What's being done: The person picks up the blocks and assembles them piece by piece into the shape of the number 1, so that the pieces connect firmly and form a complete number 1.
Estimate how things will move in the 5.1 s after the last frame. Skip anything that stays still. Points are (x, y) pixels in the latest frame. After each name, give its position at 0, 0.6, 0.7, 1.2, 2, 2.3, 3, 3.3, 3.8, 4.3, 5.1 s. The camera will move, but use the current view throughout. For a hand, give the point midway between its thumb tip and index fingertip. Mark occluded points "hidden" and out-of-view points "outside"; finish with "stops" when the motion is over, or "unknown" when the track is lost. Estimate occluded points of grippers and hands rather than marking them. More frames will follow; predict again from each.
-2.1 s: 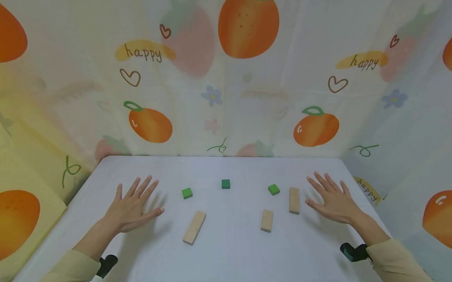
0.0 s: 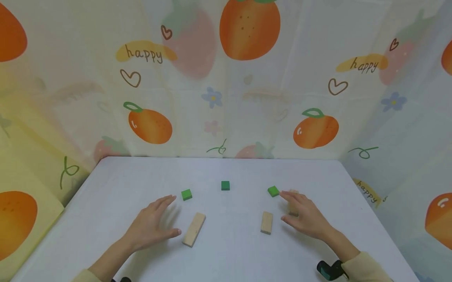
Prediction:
long wooden block: (194, 229) (194, 229) (194, 229) (194, 229) (196, 229) (196, 228) (196, 226) (196, 225) (202, 222) (211, 227) (229, 244)
left hand: (175, 212) (184, 227) (185, 229) (190, 234) (189, 236) (187, 235) (184, 231) (184, 228) (189, 226) (197, 230) (215, 245)
right hand: (276, 205) (267, 213) (266, 215) (263, 218) (262, 218) (262, 218) (262, 220) (262, 221) (262, 221) (262, 218) (260, 215)

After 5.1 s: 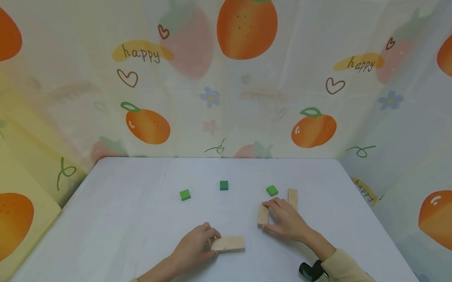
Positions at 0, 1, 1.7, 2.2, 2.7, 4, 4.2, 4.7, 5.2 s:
long wooden block: (228, 244) (235, 252) stops
short wooden block: (263, 215) (250, 220) (243, 228) (240, 231) (237, 234) stops
left hand: (214, 244) (222, 252) stops
right hand: (258, 215) (246, 220) (237, 226) (234, 229) (232, 232) (232, 232) (232, 232) (231, 231) (237, 222)

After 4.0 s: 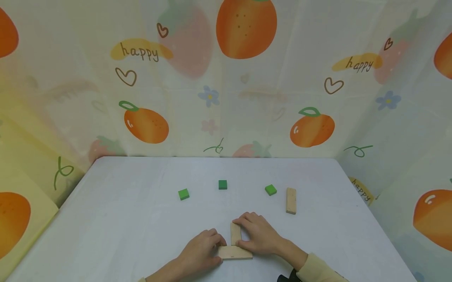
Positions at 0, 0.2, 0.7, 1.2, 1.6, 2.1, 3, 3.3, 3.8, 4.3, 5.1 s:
right hand: (231, 231) (230, 231) (230, 231) (236, 221) (249, 209) (267, 196) (286, 194) (287, 196) (286, 199) (285, 199) (282, 196)

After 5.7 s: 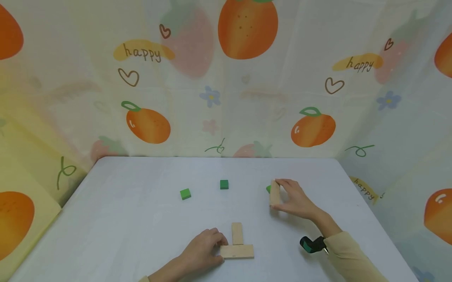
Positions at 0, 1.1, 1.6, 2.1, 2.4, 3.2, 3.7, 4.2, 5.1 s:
long wooden block: (275, 194) (248, 203) (240, 206) (237, 208) stops
right hand: (269, 193) (242, 202) (233, 204) stops

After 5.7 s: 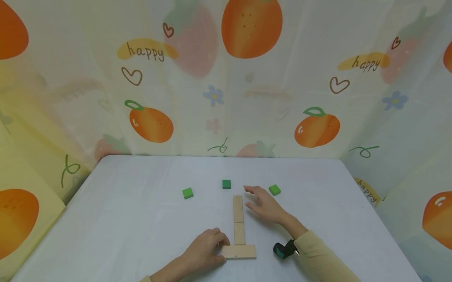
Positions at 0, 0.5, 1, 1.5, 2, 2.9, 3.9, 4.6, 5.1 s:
small light green square block: (275, 190) (275, 190) (275, 190) (274, 190) (274, 189) (274, 190) (263, 187) (249, 187) (241, 187)
right hand: (241, 195) (258, 184) (269, 183) (270, 186) (270, 189) (269, 190) (257, 187) (243, 186) (236, 187)

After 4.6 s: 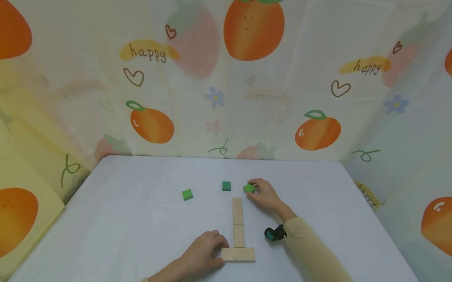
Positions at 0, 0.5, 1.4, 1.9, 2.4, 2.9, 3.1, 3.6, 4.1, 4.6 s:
small light green square block: (249, 189) (241, 189) (240, 190) stops

